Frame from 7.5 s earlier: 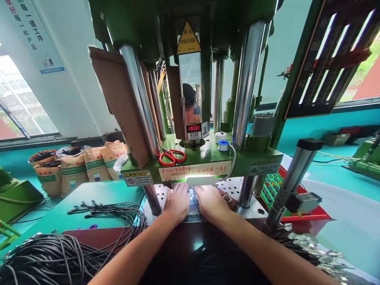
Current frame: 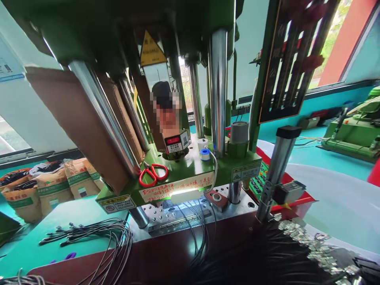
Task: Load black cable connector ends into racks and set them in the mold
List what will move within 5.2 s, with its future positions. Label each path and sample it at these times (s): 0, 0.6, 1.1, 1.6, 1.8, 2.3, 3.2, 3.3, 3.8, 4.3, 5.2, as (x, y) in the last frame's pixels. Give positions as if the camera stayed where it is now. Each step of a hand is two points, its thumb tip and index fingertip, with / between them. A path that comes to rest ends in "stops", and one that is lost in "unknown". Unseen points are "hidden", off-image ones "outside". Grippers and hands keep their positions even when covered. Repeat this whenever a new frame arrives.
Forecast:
bunch of black cables: (199, 234) (199, 234) (203, 239) (172, 261) (178, 271) stops

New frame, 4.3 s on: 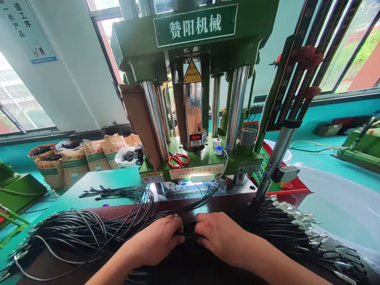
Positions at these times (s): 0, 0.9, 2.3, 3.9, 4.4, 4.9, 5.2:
long dark metal rack: (185, 193) (185, 193) (185, 193) (185, 193) (185, 193) (194, 193) (234, 196)
bunch of black cables with metal connectors: hidden hidden hidden (270, 248) (232, 239) (228, 243) (229, 238)
left hand: (182, 239)/(180, 240) (191, 265)/(181, 240) (176, 242)/(178, 239) unknown
right hand: (200, 239)/(202, 241) (208, 243)/(207, 237) (204, 242)/(205, 235) (279, 248)/(247, 233) (238, 201)/(220, 196) (210, 193)/(212, 194) (250, 202)/(239, 195)

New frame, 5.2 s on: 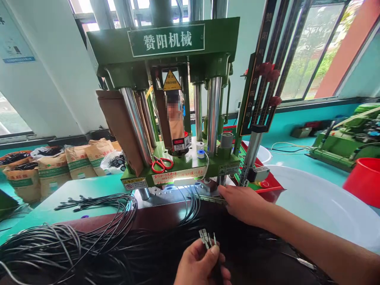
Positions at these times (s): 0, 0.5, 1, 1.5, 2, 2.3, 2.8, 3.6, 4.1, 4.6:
long dark metal rack: (213, 199) (235, 225) (224, 223) (221, 225) (226, 225) (225, 226) (223, 227) (231, 228) (229, 229) (227, 230)
bunch of black cables with metal connectors: (208, 241) (215, 247) (214, 247) (214, 249) (211, 247) (214, 249) (217, 248) (217, 244) (223, 243) (223, 244)
left hand: (219, 243)/(217, 247) (230, 255)/(225, 258) (236, 250)/(227, 265) (237, 254)/(227, 264) (227, 249)/(223, 252) (227, 244)/(223, 256) (235, 246)/(228, 259) (225, 245)/(220, 244) (235, 243)/(227, 248) (234, 245)/(226, 247)
right hand: (229, 203)/(221, 197) (248, 232)/(233, 224) (233, 229)/(221, 223) (231, 230)/(218, 226) (237, 232)/(226, 225) (236, 233)/(224, 228) (235, 237)/(222, 230) (245, 237)/(233, 231) (243, 238)/(229, 233) (242, 242)/(228, 234)

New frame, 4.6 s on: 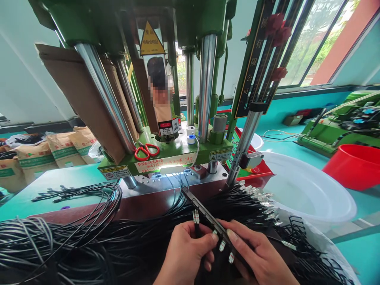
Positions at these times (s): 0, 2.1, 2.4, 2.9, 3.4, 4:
long dark metal rack: (213, 222) (224, 225) (222, 226) (220, 228) (222, 225) (219, 227)
bunch of black cables with metal connectors: (208, 234) (214, 234) (214, 234) (213, 236) (212, 234) (215, 239)
left hand: (219, 234)/(211, 235) (203, 220)/(201, 230) (207, 219)/(203, 232) (206, 219)/(203, 232) (187, 221)/(184, 224) (198, 217)/(195, 230)
right hand: (228, 232)/(214, 222) (238, 232)/(226, 221) (237, 233)/(222, 222) (235, 235)/(220, 227) (239, 229)/(225, 222) (237, 233)/(223, 225)

